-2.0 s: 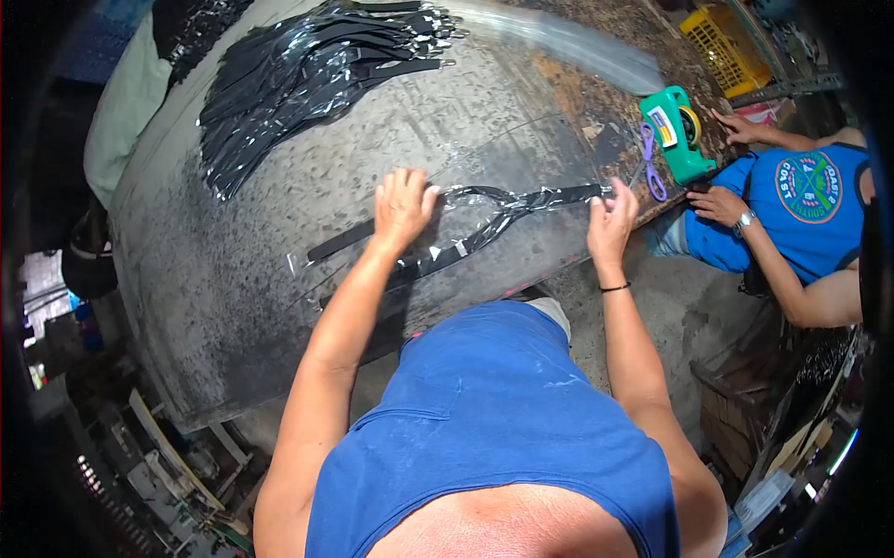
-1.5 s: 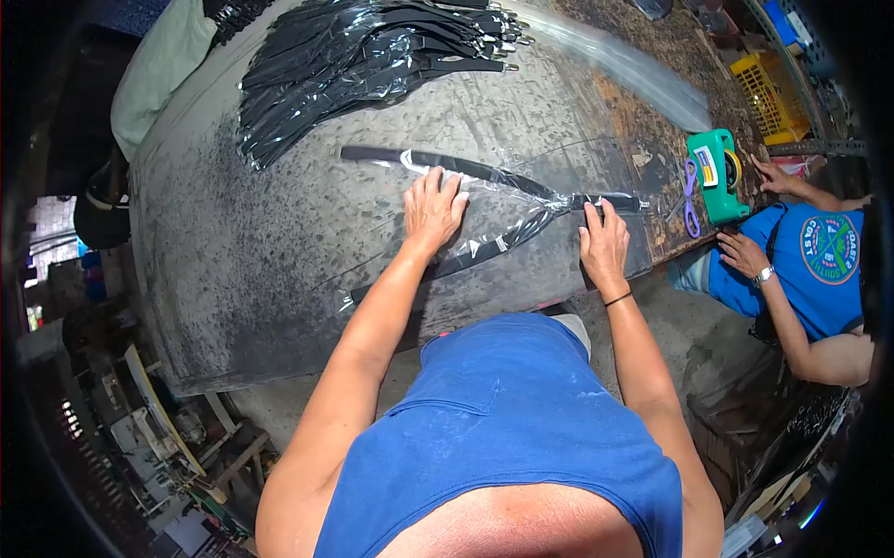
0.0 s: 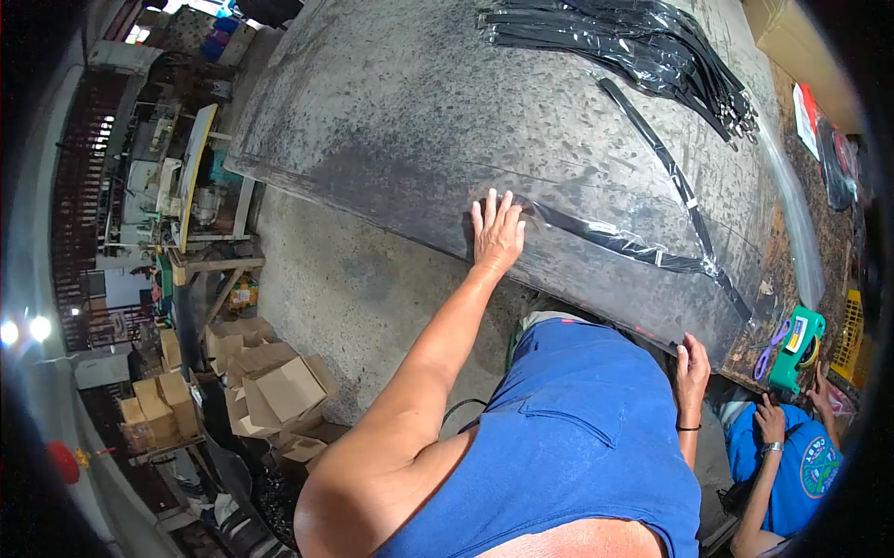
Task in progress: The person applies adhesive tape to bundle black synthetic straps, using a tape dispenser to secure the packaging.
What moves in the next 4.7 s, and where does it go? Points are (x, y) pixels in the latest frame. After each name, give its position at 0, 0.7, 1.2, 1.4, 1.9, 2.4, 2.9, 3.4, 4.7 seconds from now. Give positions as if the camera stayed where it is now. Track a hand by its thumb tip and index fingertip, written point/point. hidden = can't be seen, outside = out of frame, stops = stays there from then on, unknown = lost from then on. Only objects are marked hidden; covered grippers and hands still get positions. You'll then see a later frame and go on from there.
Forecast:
piece of clear adhesive tape: hidden hidden hidden hidden hidden hidden (797, 388) (788, 396) (663, 368)
left hand: (521, 225)/(518, 208) (543, 250)/(545, 213) (545, 250)/(545, 211) (544, 250)/(545, 212) (539, 248)/(545, 213) (536, 243)/(546, 211) (534, 243)/(545, 211) unknown
right hand: (684, 347)/(687, 335) (626, 291)/(628, 267) (566, 253)/(556, 214) (565, 254)/(557, 216) (661, 294)/(664, 289) (805, 385)/(800, 385) (802, 382)/(799, 384) (791, 398)/(791, 397) (661, 370)/(666, 368)

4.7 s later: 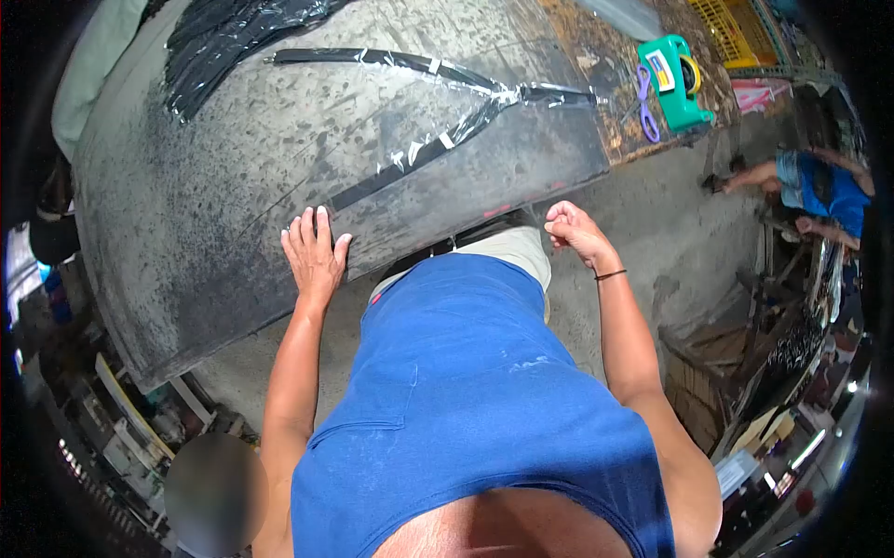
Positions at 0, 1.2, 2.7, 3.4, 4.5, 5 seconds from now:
piece of clear adhesive tape: (548, 220) (527, 246) (320, 193) (328, 196) hidden hidden
right hand: (547, 225)/(552, 217) (529, 235)/(527, 253) (328, 202)/(334, 192) (334, 200)/(337, 191) (350, 241)/(328, 193) (440, 208)/(438, 170)

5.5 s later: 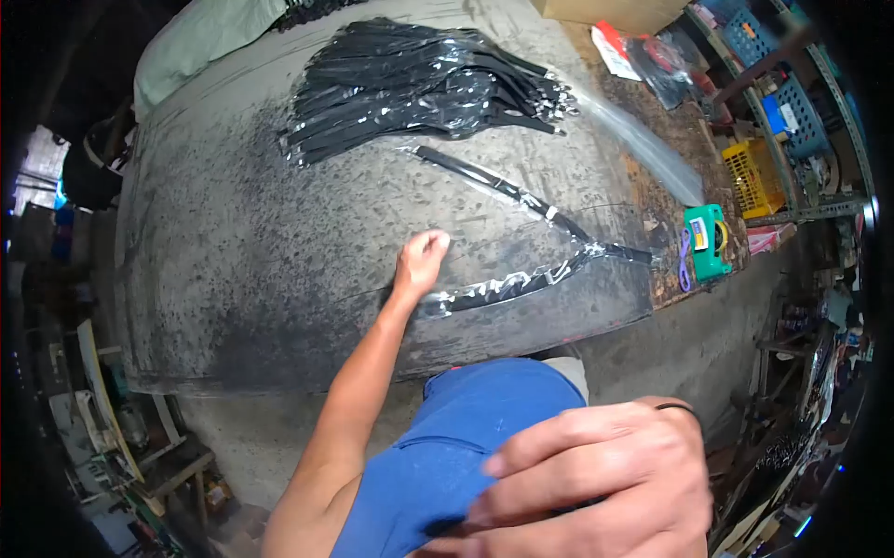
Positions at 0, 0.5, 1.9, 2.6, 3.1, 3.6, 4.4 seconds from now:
black Y-shaped strap in clear plastic sleeve: (590, 248) (591, 248) (573, 260) (575, 268) (561, 252) (577, 265) (577, 265)
left hand: (446, 240)/(442, 236) (407, 140)/(407, 152) (399, 155)/(381, 146) (460, 201)/(453, 169) (435, 195)/(418, 155) (453, 206)/(436, 167) (455, 210)/(440, 170)
right hand: outside (590, 287)/(581, 267) (576, 265)/(576, 245) (577, 268)/(577, 244) (557, 244)/(559, 220) (545, 248)/(545, 226) (467, 203)/(457, 182)

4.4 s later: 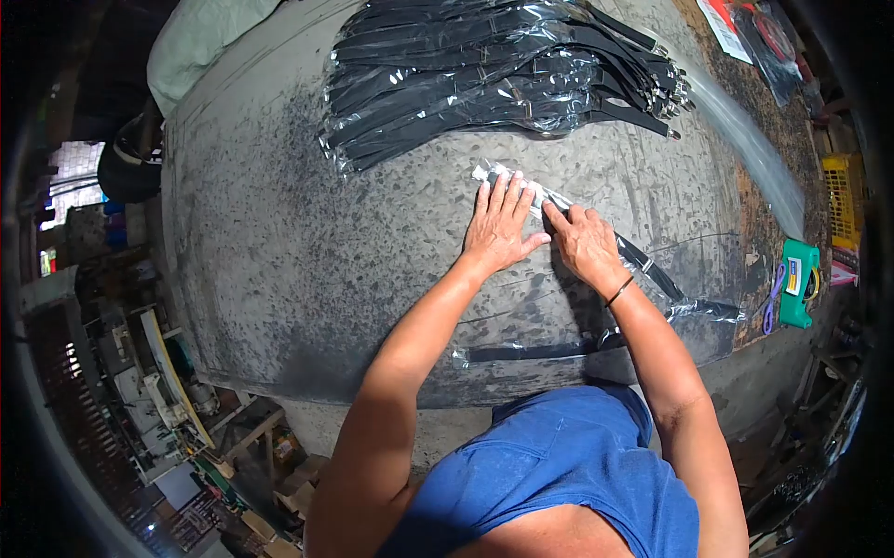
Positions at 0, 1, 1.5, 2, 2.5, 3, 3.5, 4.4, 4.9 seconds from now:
piece of clear adhesive tape: hidden hidden (811, 320) (810, 314) (806, 326) (803, 324) (743, 374) (649, 402) (657, 409)
right hand: (561, 234)/(550, 205) (731, 354)/(728, 357) (816, 323)/(812, 321) (811, 312)/(809, 315) (806, 331)/(807, 325) (802, 329)/(804, 322) (742, 380)/(746, 368) (649, 402)/(658, 403) (665, 403)/(651, 413)

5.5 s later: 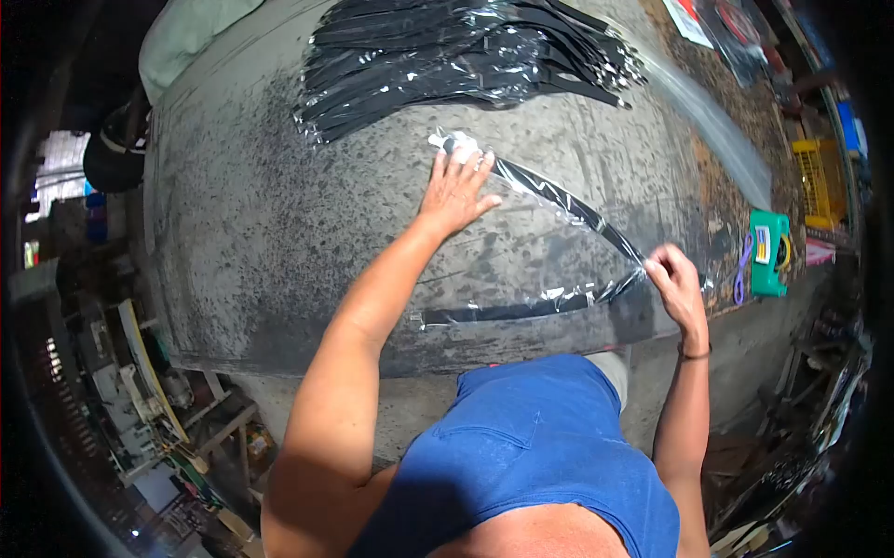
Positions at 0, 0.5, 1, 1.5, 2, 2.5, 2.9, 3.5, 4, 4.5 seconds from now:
piece of clear adhesive tape: (647, 261) (503, 155) (501, 158) (500, 160) (504, 162) hidden hidden hidden hidden hidden
left hand: (498, 199)/(489, 155) (495, 201)/(486, 154) (496, 200)/(486, 154) (496, 201)/(487, 155) (497, 201)/(487, 155) (494, 203)/(485, 154) (492, 201)/(491, 158) (527, 204)/(516, 155) (650, 303)/(660, 257) (650, 303)/(655, 256)
right hand: (648, 264)/(655, 269) (501, 159)/(512, 159) (499, 163)/(508, 162) (499, 163)/(505, 159) (510, 159)/(527, 148) (486, 191)/(503, 141) (493, 232)/(504, 186) (609, 371)/(623, 347) (643, 386)/(653, 368) (712, 311)/(720, 294)

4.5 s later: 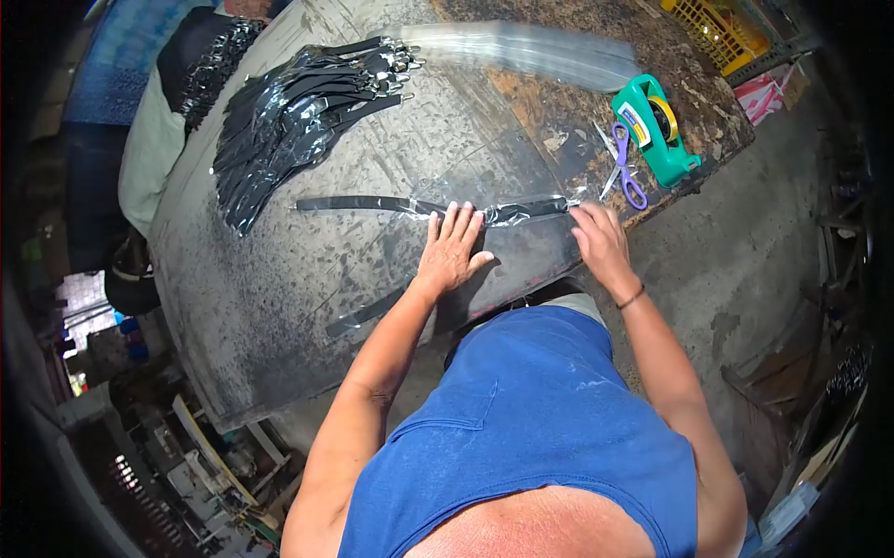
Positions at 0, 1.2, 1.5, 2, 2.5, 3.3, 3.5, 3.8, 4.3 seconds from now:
black Y-shaped strap in clear plastic sleeve: (468, 218) (471, 220) (470, 221) (449, 217) (451, 211) (454, 213) (446, 215) (309, 244) (123, 402)
left hand: (493, 256)/(475, 210) (552, 234)/(546, 197) (550, 233)/(537, 184) (477, 183)/(482, 177) (421, 184)/(432, 172) (408, 182)/(412, 173) (392, 176)/(396, 171) (193, 242)/(200, 236) unknown
right hand: (576, 233)/(574, 210) (580, 202)/(575, 190) (568, 206)/(569, 190) (511, 177)/(502, 158) (461, 212)/(467, 214) (456, 213)/(462, 214) (444, 216)/(442, 210) (458, 205)/(448, 191) (519, 214)/(513, 208)

